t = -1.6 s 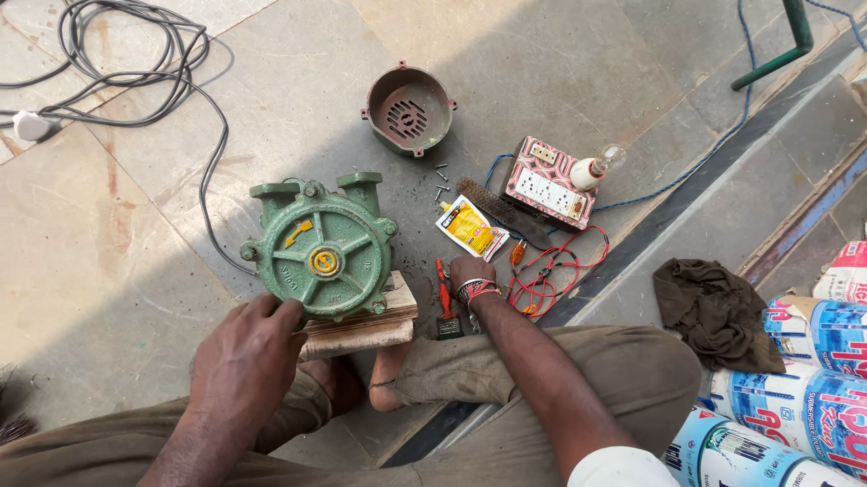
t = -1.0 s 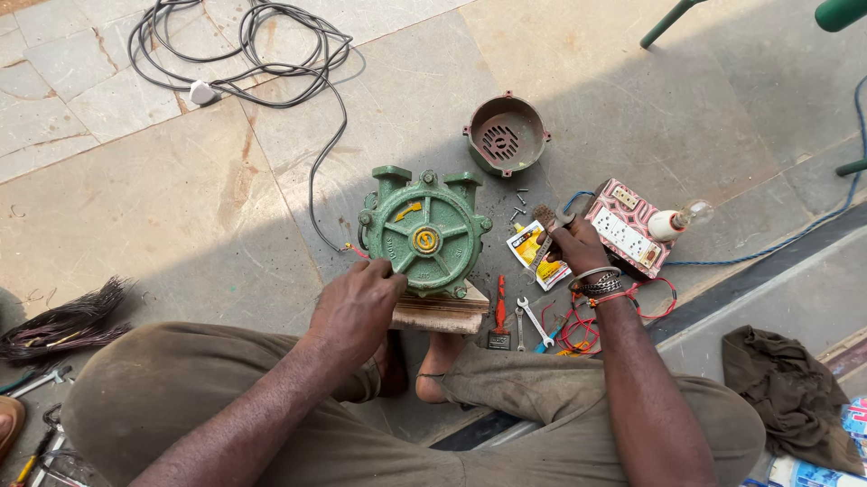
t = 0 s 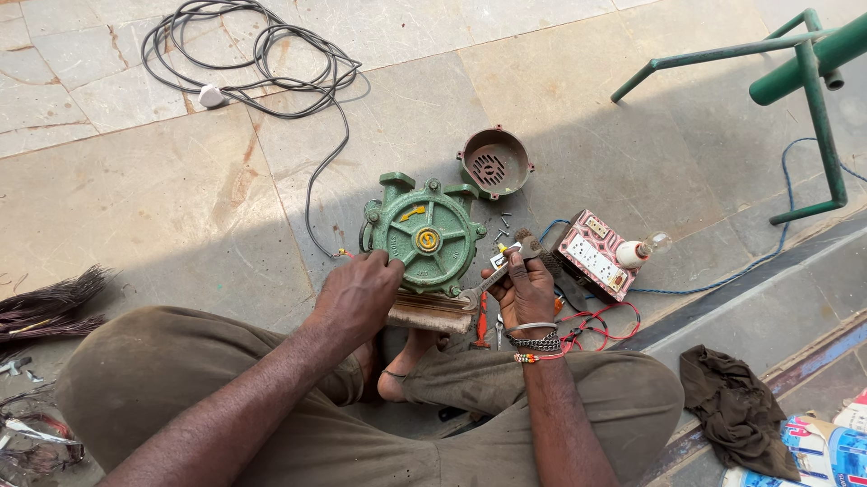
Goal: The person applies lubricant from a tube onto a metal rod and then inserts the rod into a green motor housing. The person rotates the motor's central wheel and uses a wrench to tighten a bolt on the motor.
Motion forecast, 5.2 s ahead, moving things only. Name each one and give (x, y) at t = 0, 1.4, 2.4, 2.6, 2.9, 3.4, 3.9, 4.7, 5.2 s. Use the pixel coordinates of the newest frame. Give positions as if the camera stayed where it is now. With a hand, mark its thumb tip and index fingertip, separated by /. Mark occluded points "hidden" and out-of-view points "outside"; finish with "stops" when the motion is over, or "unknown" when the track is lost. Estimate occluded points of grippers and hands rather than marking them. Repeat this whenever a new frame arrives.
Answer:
large steel open-ended wrench: (499, 272) (507, 268) (486, 275) (485, 284) (486, 312) (432, 330) (459, 253) (442, 333) (466, 254)
left hand: (380, 285)/(384, 280) (456, 297)/(442, 294) (449, 299)/(439, 292) (447, 298)/(440, 291) (442, 299)/(445, 286) (404, 238)/(383, 197) (397, 237)/(390, 202) (397, 234)/(388, 202) (399, 243)/(391, 198)
right hand: (518, 256)/(508, 257) (507, 282)/(500, 279) (476, 277)/(490, 270) (481, 288)/(492, 279) (488, 334)/(490, 308) (406, 392)/(403, 377) (433, 206)/(449, 205) (432, 392)/(429, 368) (442, 188)/(459, 205)

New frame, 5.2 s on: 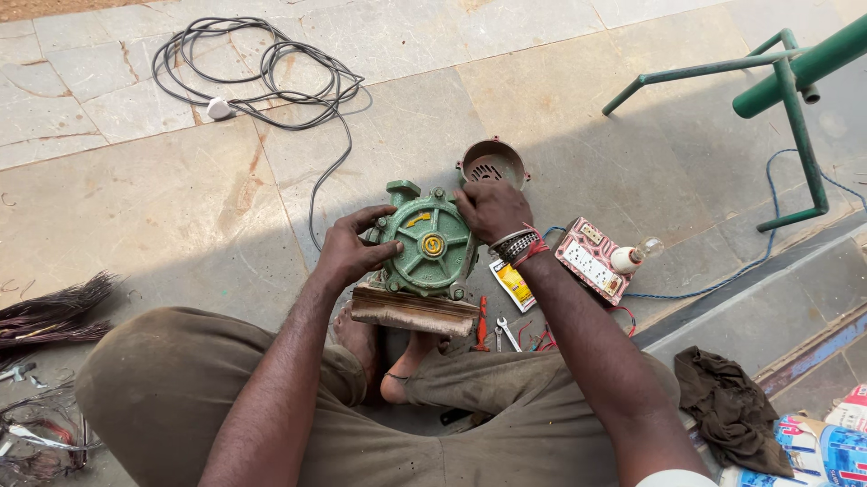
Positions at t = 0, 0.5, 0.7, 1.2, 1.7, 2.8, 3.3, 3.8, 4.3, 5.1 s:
large steel open-ended wrench: (469, 257) (456, 333) (432, 307) (518, 269) (432, 322) (432, 308) (488, 285) (429, 307) (486, 299) (452, 265)
right hand: (446, 194)/(462, 210) (461, 393)/(449, 367) (380, 349)/(399, 331) (495, 283)/(513, 285) (407, 366)/(410, 355) (381, 335)/(390, 330) (490, 262)/(504, 255) (388, 339)/(391, 327) (492, 283)/(500, 274) (413, 222)/(435, 225)

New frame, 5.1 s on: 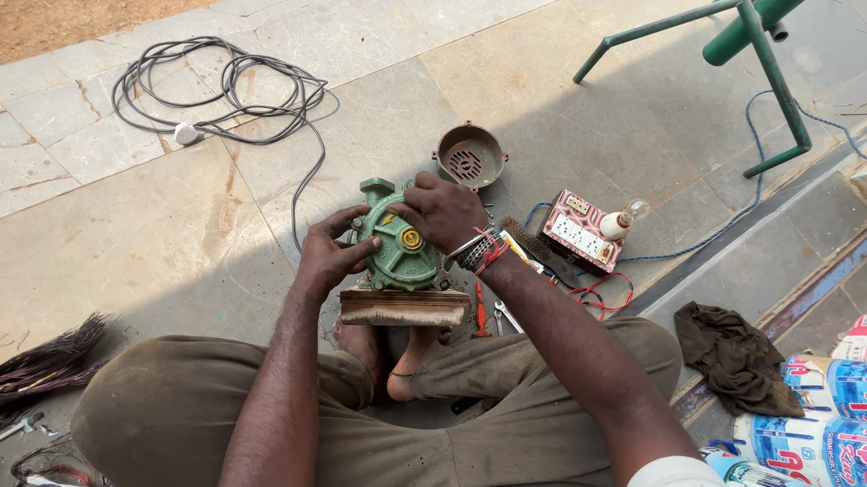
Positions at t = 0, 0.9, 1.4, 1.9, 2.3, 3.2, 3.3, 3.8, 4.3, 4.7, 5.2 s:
large steel open-ended wrench: (439, 254) (485, 220) (510, 202) (444, 130) (423, 138) (451, 179) (454, 192) (405, 199) (520, 207) (527, 249) (527, 248)
left hand: (382, 240)/(369, 206) (381, 245)/(369, 205) (387, 244)/(372, 201) (410, 190)/(410, 181) (411, 189)/(407, 181) (413, 188)/(407, 183) (412, 185)/(409, 181) (407, 181)/(406, 179) (426, 177)/(405, 180) (421, 183)/(421, 177) (411, 174)/(408, 180)
right hand: (393, 218)/(416, 217) (359, 296)/(386, 289) (531, 174)/(529, 180) (443, 87)/(439, 79) (414, 99)/(406, 93) (469, 155)/(471, 162) (471, 187)/(471, 188) (389, 244)/(402, 233) (552, 196)/(554, 201) (552, 244)/(551, 250) (547, 241)/(548, 247)

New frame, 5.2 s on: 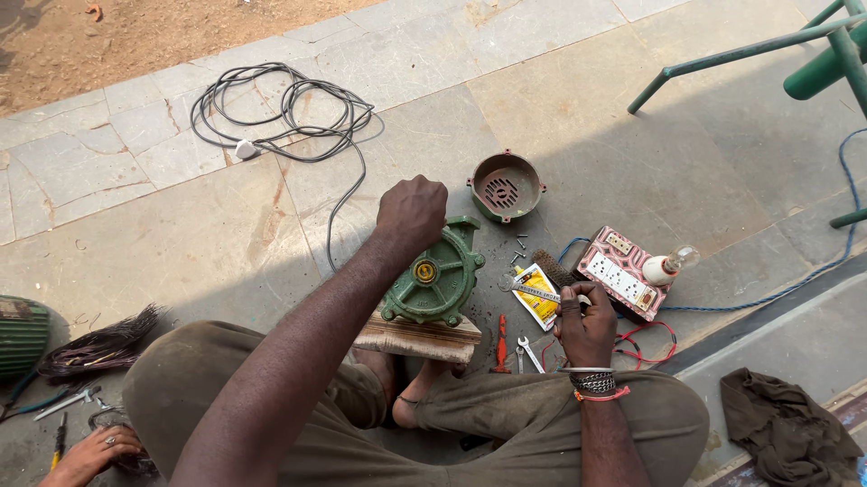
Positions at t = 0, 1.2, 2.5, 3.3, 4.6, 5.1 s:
left hand: (427, 209)/(424, 214) (429, 212)/(421, 214) (433, 216)/(427, 207) (430, 211)/(430, 206) (466, 232)/(451, 227) (476, 259)/(479, 256)
right hand: (564, 289)/(566, 295) (557, 287)/(561, 295) (550, 286)/(553, 294) (546, 283)/(549, 289) (575, 278)/(573, 283) (578, 277)/(576, 283)

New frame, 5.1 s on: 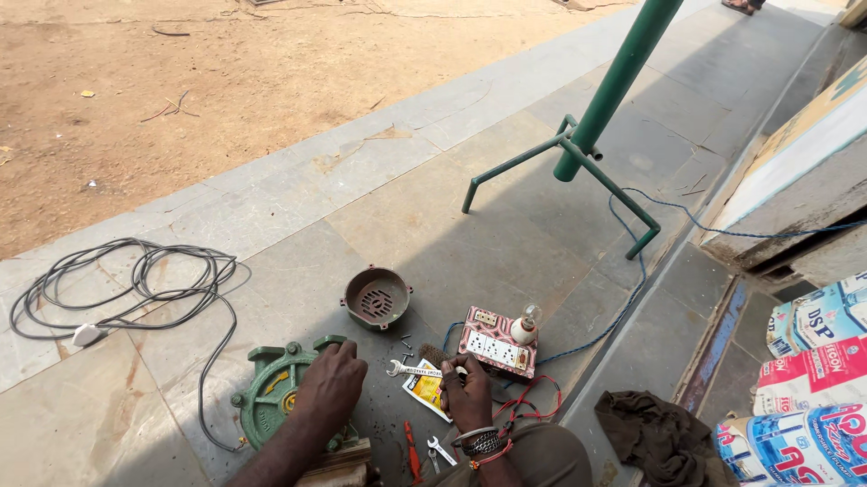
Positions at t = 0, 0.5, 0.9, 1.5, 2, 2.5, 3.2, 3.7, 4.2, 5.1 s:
large steel open-ended wrench: (423, 371) (421, 369) (422, 369) (428, 369) (426, 367) (429, 363) (465, 337) (465, 350) (334, 382) (328, 384)
left hand: (350, 374)/(353, 370) (351, 372)/(345, 357) (353, 367)/(350, 357) (351, 372)/(352, 370) (351, 368)/(345, 367) (358, 370)/(357, 357) (356, 366)/(345, 368) (353, 368)/(349, 368) (246, 389)/(240, 378) (237, 401)/(225, 399)
right hand: (444, 361)/(445, 366) (441, 358)/(443, 365) (441, 356)/(444, 363) (447, 360)/(448, 363) (445, 356)/(446, 360) (451, 349)/(452, 352) (448, 336)/(447, 318) (447, 363)/(445, 357) (348, 378)/(344, 359) (339, 373)/(349, 369)

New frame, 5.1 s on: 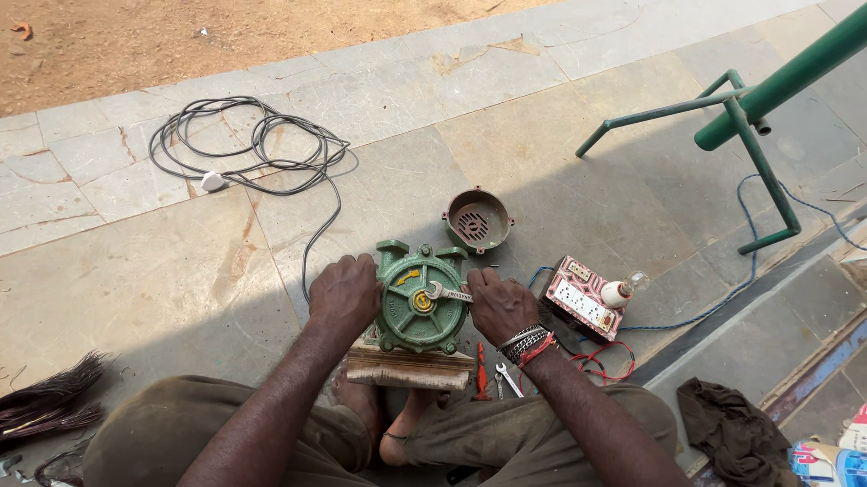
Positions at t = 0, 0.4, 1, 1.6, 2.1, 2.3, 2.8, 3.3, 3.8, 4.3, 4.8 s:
large steel open-ended wrench: (457, 295) (457, 294) (463, 284) (483, 288) (505, 309) (502, 312) stops
right hand: (469, 288)/(479, 287) (472, 300)/(484, 291) (469, 294)/(485, 290) (476, 291)/(498, 301) (502, 318)/(512, 335) (495, 318)/(505, 336) stops

